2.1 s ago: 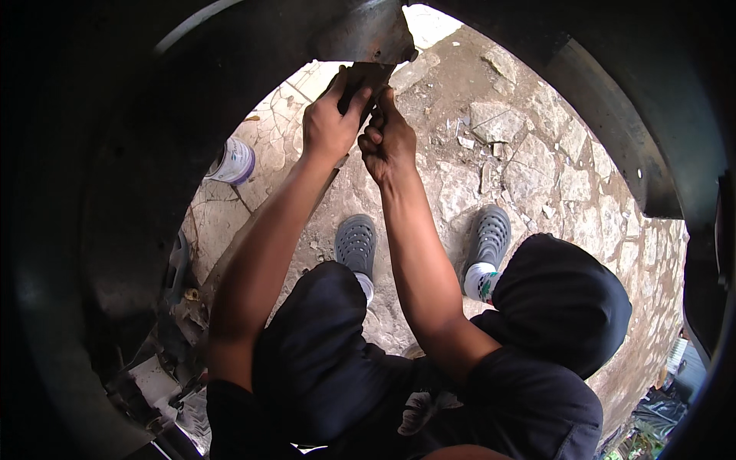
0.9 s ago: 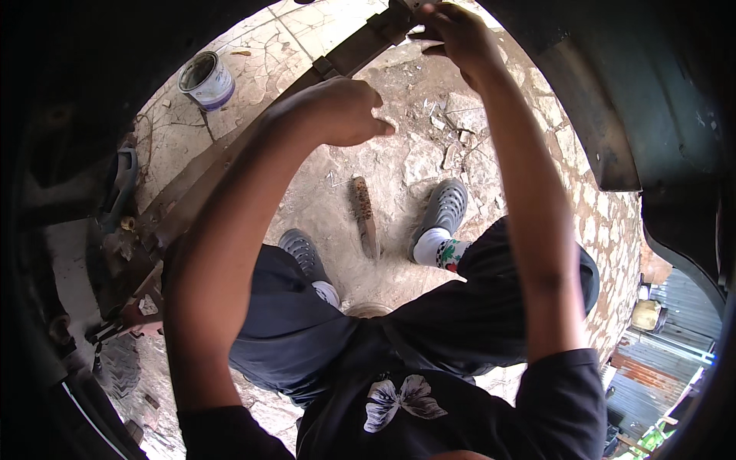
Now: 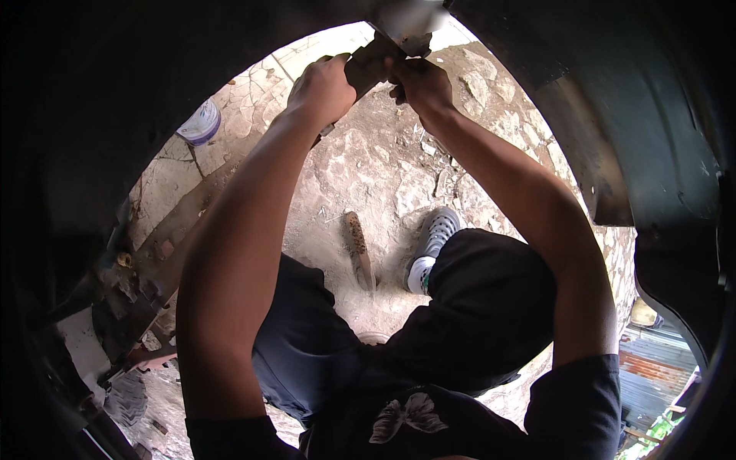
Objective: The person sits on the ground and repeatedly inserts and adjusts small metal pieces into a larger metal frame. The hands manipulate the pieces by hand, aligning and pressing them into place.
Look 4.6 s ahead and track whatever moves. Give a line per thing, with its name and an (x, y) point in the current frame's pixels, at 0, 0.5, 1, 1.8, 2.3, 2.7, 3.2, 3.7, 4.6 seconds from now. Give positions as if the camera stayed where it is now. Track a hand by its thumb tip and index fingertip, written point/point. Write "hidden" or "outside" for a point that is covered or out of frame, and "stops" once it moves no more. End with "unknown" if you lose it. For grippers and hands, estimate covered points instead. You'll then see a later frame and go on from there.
small reddish-brown piece of sandpaper: (391, 68) (394, 68) (394, 77) (387, 68) (385, 74) (386, 74) (396, 119) (371, 138) (434, 112)
left hand: (340, 81)/(343, 60) (341, 84)/(343, 63) (343, 86)/(341, 67) (340, 90)/(336, 72) (345, 89)/(339, 73) (335, 89)/(330, 64) (337, 89)/(332, 62) (357, 180)/(354, 150) (432, 129)/(422, 107)
right hand: (386, 63)/(391, 73) (392, 65)/(393, 72) (393, 75)/(394, 77) (385, 67)/(389, 77) (378, 77)/(388, 89) (381, 84)/(390, 93) (391, 121)/(397, 118) (371, 140)/(374, 124) (434, 116)/(435, 106)

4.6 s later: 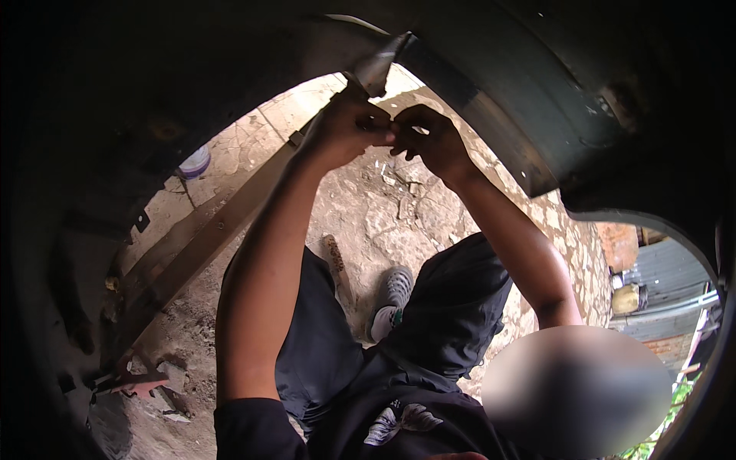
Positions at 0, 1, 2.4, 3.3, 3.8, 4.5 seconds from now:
small reddish-brown piece of sandpaper: (393, 129) (353, 120) (346, 118) (359, 157) (356, 184) (354, 199)
left hand: (393, 138)/(385, 127) (347, 116)/(342, 114) (325, 122)/(315, 113) (351, 157)/(349, 147) (351, 192)/(348, 176) (344, 203)/(342, 195)
right hand: (394, 131)/(394, 126) (354, 111)/(350, 132) (345, 113)/(353, 136) (367, 152)/(364, 150) (369, 179)/(366, 180) (360, 185)/(351, 191)

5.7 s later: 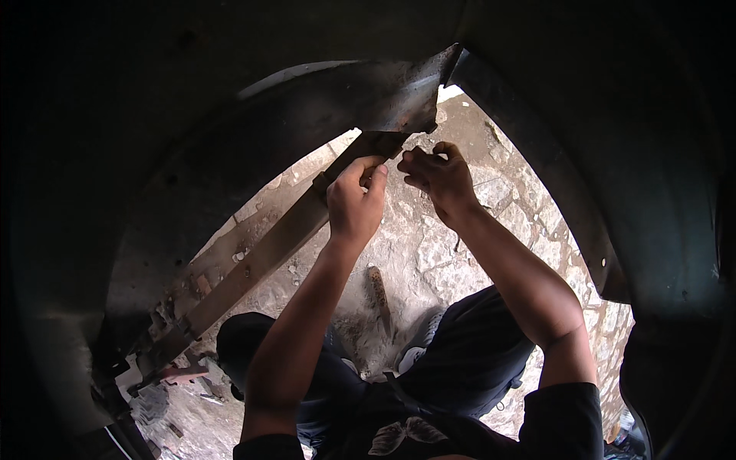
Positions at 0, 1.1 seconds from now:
small reddish-brown piece of sandpaper: (406, 158) (388, 143)
left hand: (382, 167)/(378, 161) (362, 169)/(365, 155)
right hand: (412, 148)/(418, 149) (393, 134)/(402, 143)

